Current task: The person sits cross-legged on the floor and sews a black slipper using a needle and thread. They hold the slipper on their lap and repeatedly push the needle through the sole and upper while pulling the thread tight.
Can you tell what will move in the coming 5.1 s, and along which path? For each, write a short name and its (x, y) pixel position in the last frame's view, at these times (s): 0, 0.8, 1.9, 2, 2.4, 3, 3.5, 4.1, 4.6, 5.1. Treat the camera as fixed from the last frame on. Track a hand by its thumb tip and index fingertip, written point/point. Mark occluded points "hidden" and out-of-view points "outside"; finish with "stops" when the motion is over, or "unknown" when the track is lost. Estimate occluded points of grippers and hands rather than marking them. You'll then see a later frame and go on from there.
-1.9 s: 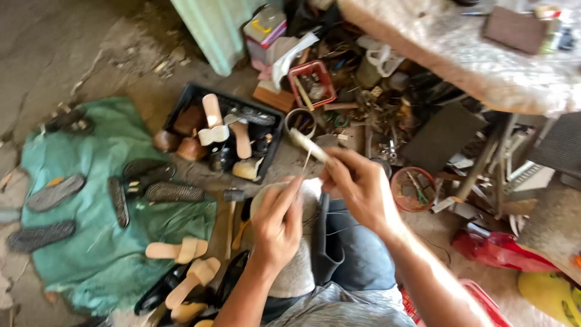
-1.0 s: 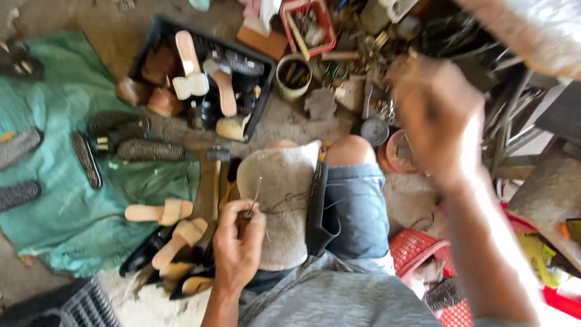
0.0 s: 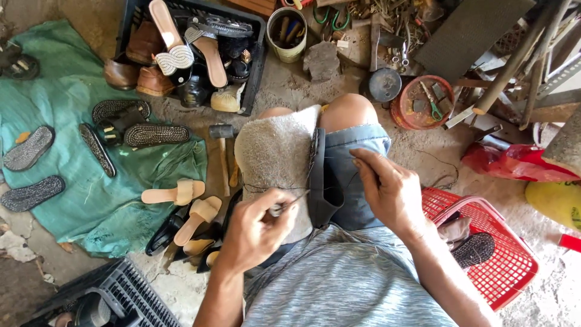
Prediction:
black slipper: (320, 180) (320, 180) (321, 180) (321, 181) (321, 178) (319, 180) (314, 177) (317, 172) (315, 168) (313, 166)
sewing awl needle: (283, 207) (222, 228) (289, 201) (291, 202) (297, 196) (176, 249) (218, 219) (303, 158) (300, 157) (320, 147)
black thread: (286, 188) (284, 200) (261, 180) (262, 180) (266, 177) (267, 180) (293, 166) (293, 166) (293, 166) hidden
left hand: (299, 212)/(304, 206) (245, 230)/(241, 239) (312, 192)/(316, 182) (315, 191)/(319, 182) (317, 188)/(321, 179) (186, 249)/(176, 240) (266, 211)/(271, 187) (281, 184)/(297, 159) (276, 180)/(296, 157) (295, 164)/(312, 149)
right hand: (358, 162)/(353, 154) (420, 137)/(415, 136) (337, 175)/(331, 165) (338, 177)/(330, 168) (337, 183)/(329, 178) (309, 199)/(328, 173) (306, 182)/(325, 173) (303, 179)/(325, 153) (302, 174)/(321, 155) (303, 171)/(320, 154)

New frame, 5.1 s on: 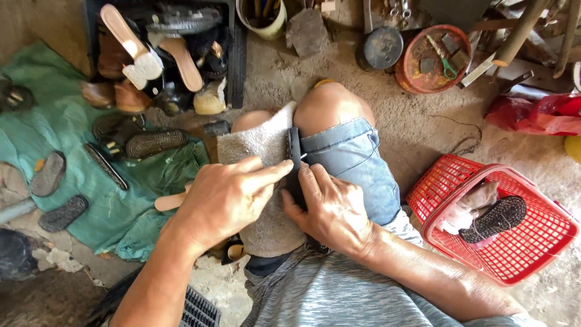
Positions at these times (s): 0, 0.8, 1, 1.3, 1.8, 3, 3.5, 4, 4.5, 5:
black slipper: (294, 180) (300, 211) (299, 205) (302, 201) (301, 199) (301, 198) (341, 196) (321, 203) (303, 207) (309, 206)
sewing awl needle: (298, 159) (272, 175) (272, 175) (273, 173) (216, 213) hidden hidden (300, 208) (265, 223) (261, 217)
black thread: hidden hidden hidden hidden (252, 182) (262, 173) (271, 187) (237, 222) (299, 183) (354, 149)
left hand: (272, 183)/(290, 162) (262, 187)/(274, 182) (262, 184)/(270, 180) (272, 179)/(272, 174) (242, 217)/(207, 205) (186, 247)/(186, 241) (188, 244)/(181, 238) (293, 198)/(284, 160) (266, 223)/(277, 201) (284, 202)/(274, 201)
right hand: (282, 188)/(299, 167) (315, 189)/(306, 183) (298, 171)/(286, 157) (312, 174)/(299, 159) (310, 182)/(302, 176) (297, 208)/(301, 171) (370, 155)/(368, 150) (320, 215)/(337, 198) (306, 207)/(314, 181) (427, 132)/(419, 131)

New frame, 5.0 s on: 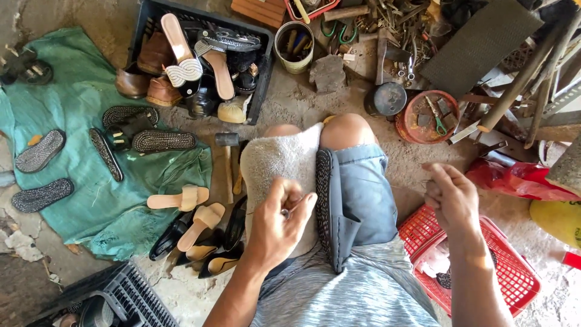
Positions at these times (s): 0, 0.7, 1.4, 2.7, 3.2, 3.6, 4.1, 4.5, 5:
black slipper: (333, 209) (331, 213) (326, 215) (321, 208) (319, 203) (318, 215) (318, 218) (323, 221) (318, 216)
sewing awl needle: (287, 213) (311, 215) (311, 213) (303, 190) (298, 189) stops
black thread: (368, 173) (267, 212) hidden (274, 193) hidden hidden hidden hidden hidden
left hand: (311, 202)/(302, 200) (326, 203)/(310, 221) (320, 198)/(308, 216) (277, 217)/(297, 191) (289, 194)/(311, 187) (272, 197)/(294, 187) (283, 197)/(289, 198) (292, 194)/(295, 196) (302, 197)/(293, 192)
right hand: (430, 170)/(422, 169) (367, 201)/(361, 217) (337, 202)/(326, 194) (309, 213)/(324, 190) (307, 210)/(321, 189) (410, 167)/(416, 161) (337, 208)/(335, 205) (344, 202)/(335, 193) (339, 197)/(333, 177)

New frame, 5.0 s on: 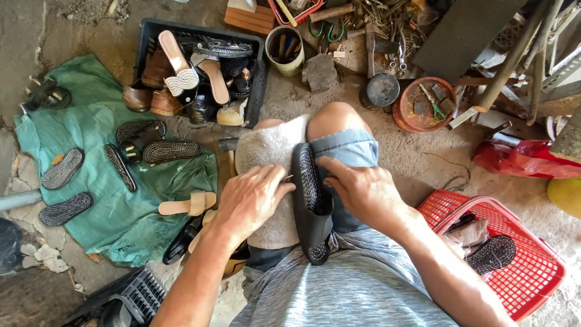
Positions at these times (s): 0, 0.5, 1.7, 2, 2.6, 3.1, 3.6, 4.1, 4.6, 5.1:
black slipper: (311, 203) (312, 201) (306, 201) (316, 202) (332, 220) (322, 224) (326, 217) (326, 217) (325, 214) (323, 212)
sewing awl needle: (287, 177) (216, 198) (276, 211) (292, 215) (306, 206) (281, 207) (101, 272) (208, 235) (299, 204) (276, 207)
black thread: hidden (270, 191) (261, 200) (261, 201) (243, 213) (358, 189) (276, 193) (269, 182) (249, 187) (259, 190)
left hand: (290, 182)/(283, 179) (249, 204)/(212, 217) (292, 220)/(280, 240) (284, 207)/(276, 224) (300, 205)/(293, 202) (286, 210)/(285, 212) (151, 260)/(154, 277) (203, 199)/(206, 193) (298, 189)/(307, 186) (285, 199)/(290, 186)
right hand: (328, 180)/(321, 162) (319, 172)/(312, 168) (293, 217)/(307, 169) (305, 218)/(318, 194) (327, 224)/(339, 206) (318, 217)/(326, 204) (363, 198)/(369, 202) (430, 197)/(423, 207) (342, 199)/(326, 183) (333, 213)/(330, 191)

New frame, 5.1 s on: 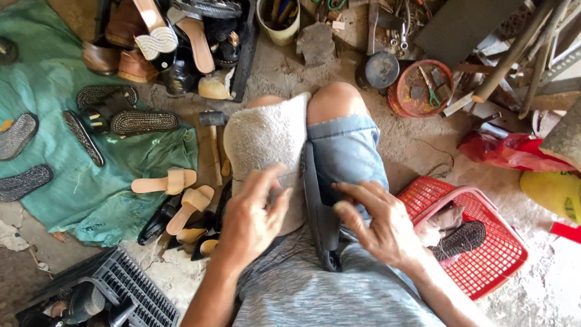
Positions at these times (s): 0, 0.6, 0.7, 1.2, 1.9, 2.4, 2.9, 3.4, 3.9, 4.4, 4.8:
black slipper: (320, 207) (314, 203) (314, 203) (313, 195) (311, 195) (314, 209) (314, 209) (312, 204) (313, 197) (312, 203) (309, 201)
sewing awl needle: (271, 202) (291, 190) (291, 186) (291, 180) (306, 171) (291, 180) (289, 180) (287, 180) (226, 202) (248, 208) (273, 200)
black thread: (243, 180) (243, 180) (243, 180) (243, 180) hidden hidden hidden hidden (265, 187) (277, 176) (249, 192)
left hand: (281, 192)/(286, 178) (268, 216)/(282, 193) (266, 211)/(283, 187) (262, 206)/(283, 183) (280, 189)/(300, 171) (272, 192)/(286, 182) (278, 189)/(290, 184) (291, 188)/(282, 182) (252, 212)/(217, 211) (273, 200)/(272, 185) (292, 208)/(278, 228)
right hand: (333, 211)/(330, 186) (303, 221)/(316, 181) (303, 219)/(316, 182) (303, 213)/(315, 178) (303, 212)/(315, 178) (355, 179)/(349, 164) (332, 198)/(325, 195) (331, 186)/(322, 172) (332, 182)/(320, 173) (330, 205)/(337, 167) (300, 222)/(312, 164)

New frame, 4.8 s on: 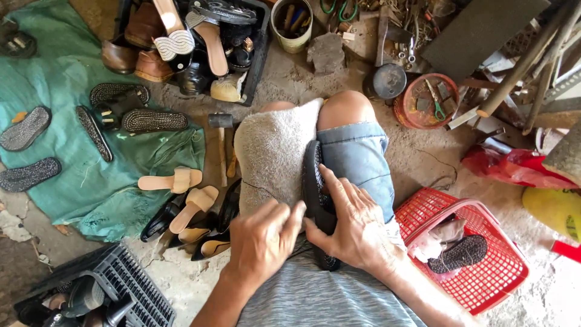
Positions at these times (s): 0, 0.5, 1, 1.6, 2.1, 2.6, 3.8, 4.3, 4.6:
sewing awl needle: (282, 199) (310, 192) (124, 242) (214, 227) (295, 213) (306, 216) (302, 185) (314, 176) (297, 184)
black thread: (261, 189) (252, 186) (273, 186) (269, 180) (253, 185) (256, 185) (285, 178) hidden hidden
left hand: (301, 208)/(286, 226) (304, 192)/(303, 182) (149, 243)/(151, 241) (210, 194)/(200, 177) (301, 195)/(307, 186) (300, 194)/(306, 188) (275, 208)/(297, 188) (291, 194)/(305, 179) (274, 195)/(292, 186)
right hand: (307, 222)/(321, 166) (314, 221)/(329, 176) (338, 192)/(333, 180) (414, 192)/(407, 206) (340, 192)/(332, 174) (352, 199)/(335, 185) (309, 222)/(324, 190) (310, 216)/(322, 187) (410, 165)/(420, 162)

